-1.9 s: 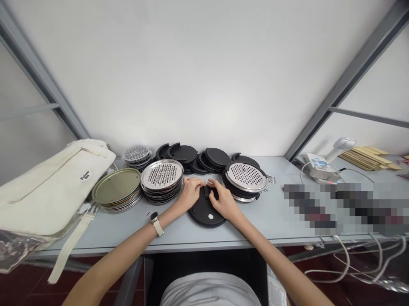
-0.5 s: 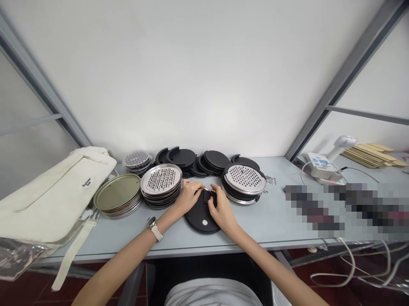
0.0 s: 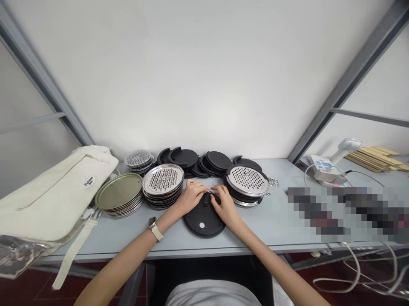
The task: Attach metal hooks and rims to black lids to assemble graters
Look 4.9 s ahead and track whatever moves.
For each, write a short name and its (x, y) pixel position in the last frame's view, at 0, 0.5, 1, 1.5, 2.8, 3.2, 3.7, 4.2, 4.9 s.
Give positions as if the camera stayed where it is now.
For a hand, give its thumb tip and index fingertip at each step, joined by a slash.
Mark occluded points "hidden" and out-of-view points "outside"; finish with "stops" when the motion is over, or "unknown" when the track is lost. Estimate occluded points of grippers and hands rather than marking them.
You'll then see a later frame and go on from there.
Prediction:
right hand: (214, 195)/(211, 190) (213, 194)/(209, 193) (213, 194)/(206, 193) (213, 194)/(208, 195) (212, 195)/(207, 195) (213, 195)/(210, 196) (212, 195)/(211, 198) (214, 196)/(210, 199) (215, 203)/(208, 196)

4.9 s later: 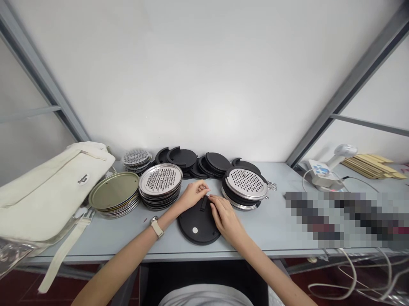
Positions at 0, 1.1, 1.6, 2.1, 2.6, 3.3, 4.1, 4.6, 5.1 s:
right hand: (213, 206)/(207, 199) (216, 207)/(208, 199) (216, 208)/(208, 197) (216, 207)/(208, 196) (215, 207)/(207, 197) (216, 207)/(208, 197) (216, 207)/(209, 197) (215, 203)/(209, 191) (214, 203)/(209, 188)

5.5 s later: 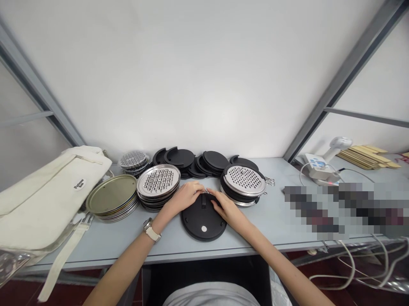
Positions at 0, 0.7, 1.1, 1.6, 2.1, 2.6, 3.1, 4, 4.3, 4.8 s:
right hand: (214, 202)/(205, 190) (213, 201)/(206, 192) (213, 202)/(206, 191) (213, 201)/(205, 190) (214, 202)/(206, 192) (214, 203)/(207, 191) (214, 205)/(208, 190) (206, 196)/(202, 194) stops

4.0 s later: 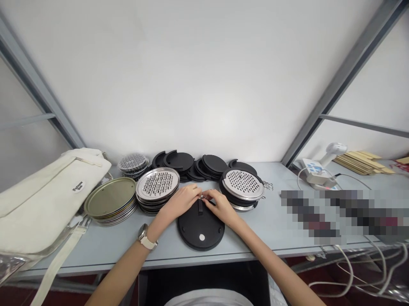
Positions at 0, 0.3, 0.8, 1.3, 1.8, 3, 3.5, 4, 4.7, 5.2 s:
right hand: (205, 200)/(201, 198) (206, 199)/(200, 199) (207, 199)/(205, 201) (207, 198)/(206, 202) (208, 196)/(206, 200) (205, 195)/(202, 198) (203, 191)/(202, 196) (205, 191)/(204, 194) (207, 194)/(202, 189) (207, 194)/(202, 190)

